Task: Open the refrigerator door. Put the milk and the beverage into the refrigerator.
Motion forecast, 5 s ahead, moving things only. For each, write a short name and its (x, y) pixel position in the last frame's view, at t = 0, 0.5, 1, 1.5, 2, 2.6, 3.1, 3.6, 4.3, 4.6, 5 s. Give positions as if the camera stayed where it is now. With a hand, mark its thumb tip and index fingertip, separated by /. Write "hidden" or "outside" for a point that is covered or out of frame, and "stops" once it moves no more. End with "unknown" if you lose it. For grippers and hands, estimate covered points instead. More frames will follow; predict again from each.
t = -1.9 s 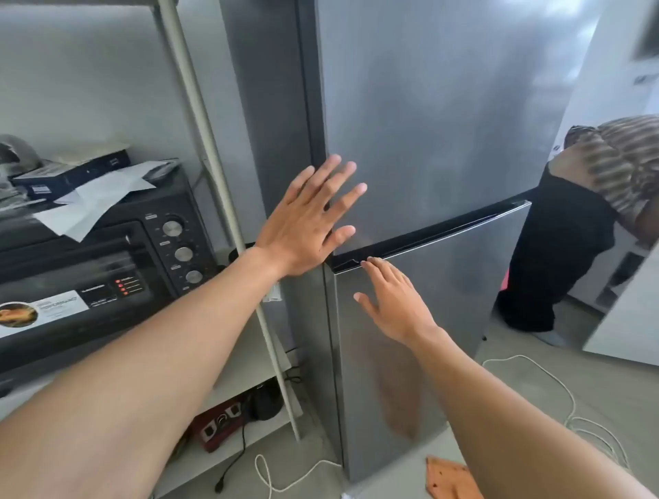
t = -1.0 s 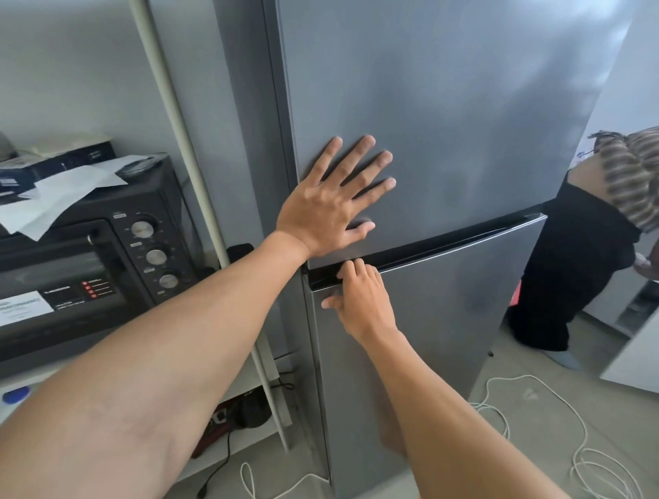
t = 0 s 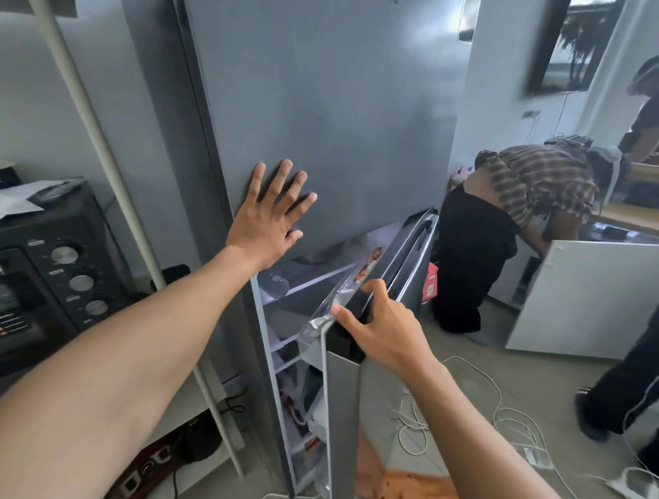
lower grey refrigerator door: (376, 370) (421, 384) (461, 396) (493, 393) (501, 389) (505, 387) stops
left hand: (304, 228)/(316, 187) (308, 231)/(316, 188) (310, 233)/(312, 189) (316, 236)/(312, 189) (316, 235)/(311, 189) (316, 236)/(311, 189) (318, 236)/(311, 191) (315, 237)/(312, 192) (311, 251)/(308, 224) (249, 316)/(236, 333) outside
right hand: (333, 307)/(361, 294) (439, 328)/(444, 316) (508, 335)/(520, 322) (550, 347)/(600, 301) (571, 340)/(613, 294) (576, 341)/(617, 294) (576, 341)/(619, 292) (579, 340)/(623, 293) (491, 318)/(504, 280) (344, 305)/(354, 323) (126, 394)/(143, 409)

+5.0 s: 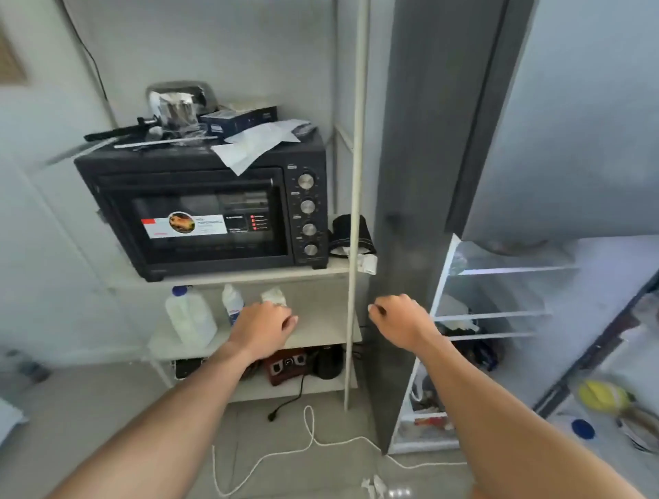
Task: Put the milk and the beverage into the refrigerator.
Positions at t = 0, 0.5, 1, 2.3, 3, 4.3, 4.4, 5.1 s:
small white bottle with blue label: (233, 303) (233, 303) (233, 303) (270, 306) (344, 354) (629, 483) (635, 483) outside
white Oatside carton: (274, 299) (274, 299) (274, 299) (306, 318) (386, 376) outside outside outside
left hand: (293, 312)/(282, 331) (263, 316)/(260, 304) (267, 306)/(257, 290) (280, 316)/(274, 298) (358, 360)/(358, 336) (636, 497)/(631, 458) (643, 497)/(637, 459) outside
right hand: (375, 308)/(386, 326) (319, 301)/(321, 301) (301, 311)/(316, 295) (306, 327)/(324, 312) (382, 381)/(414, 367) outside outside outside

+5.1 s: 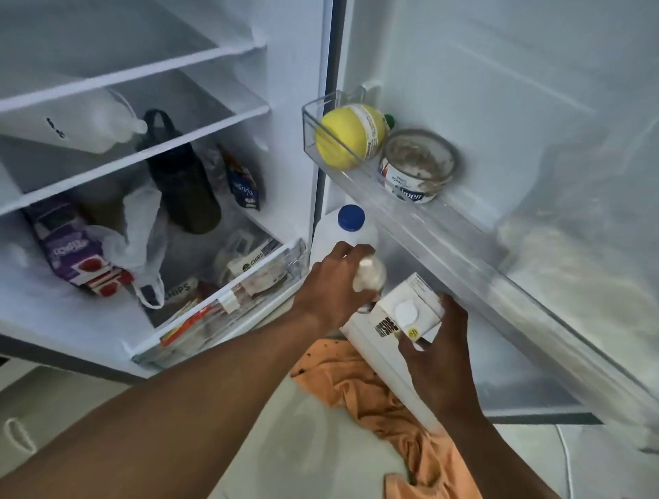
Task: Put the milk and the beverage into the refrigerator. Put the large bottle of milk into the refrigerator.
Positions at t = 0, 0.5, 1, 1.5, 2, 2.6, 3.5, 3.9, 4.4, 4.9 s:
small white bottle with blue label: (369, 280) (371, 281) (383, 273) (370, 282) stops
left hand: (376, 293)/(373, 247) (379, 289)/(366, 257) (386, 287)/(374, 240) (286, 287)/(268, 304) outside outside unknown
right hand: (401, 337)/(433, 292) (394, 335)/(420, 293) (395, 333)/(433, 289) (310, 314)/(311, 302) outside outside unknown

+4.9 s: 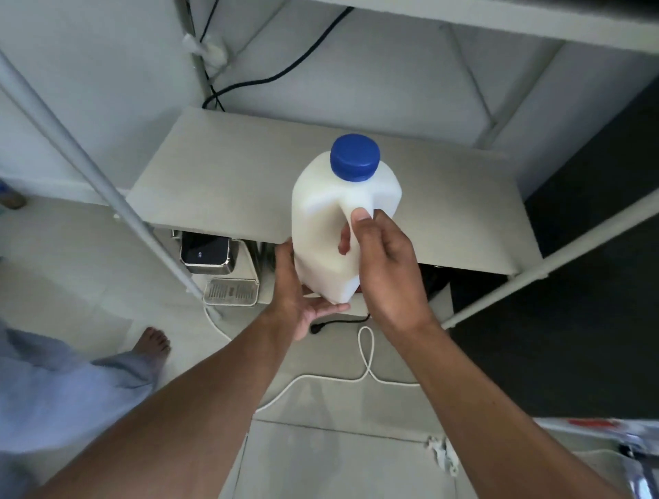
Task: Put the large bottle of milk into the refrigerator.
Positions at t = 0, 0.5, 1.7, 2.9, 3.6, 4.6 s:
large milk jug with blue cap: (340, 224) (556, 363) outside outside outside hidden
left hand: (299, 242)/(328, 250) (439, 330)/(458, 342) outside outside outside outside
right hand: (360, 210)/(347, 247) (566, 354)/(535, 381) outside outside outside outside

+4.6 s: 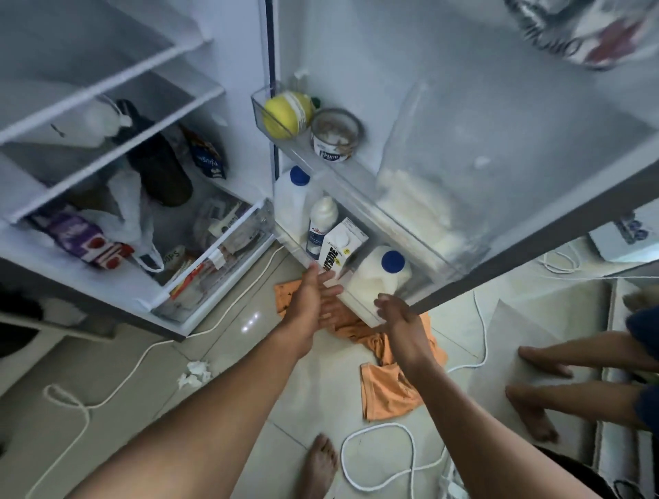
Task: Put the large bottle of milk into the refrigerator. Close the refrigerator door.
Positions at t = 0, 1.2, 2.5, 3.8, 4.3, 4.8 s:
lower grey refrigerator door: (422, 134) (518, 103) (505, 110) hidden outside outside

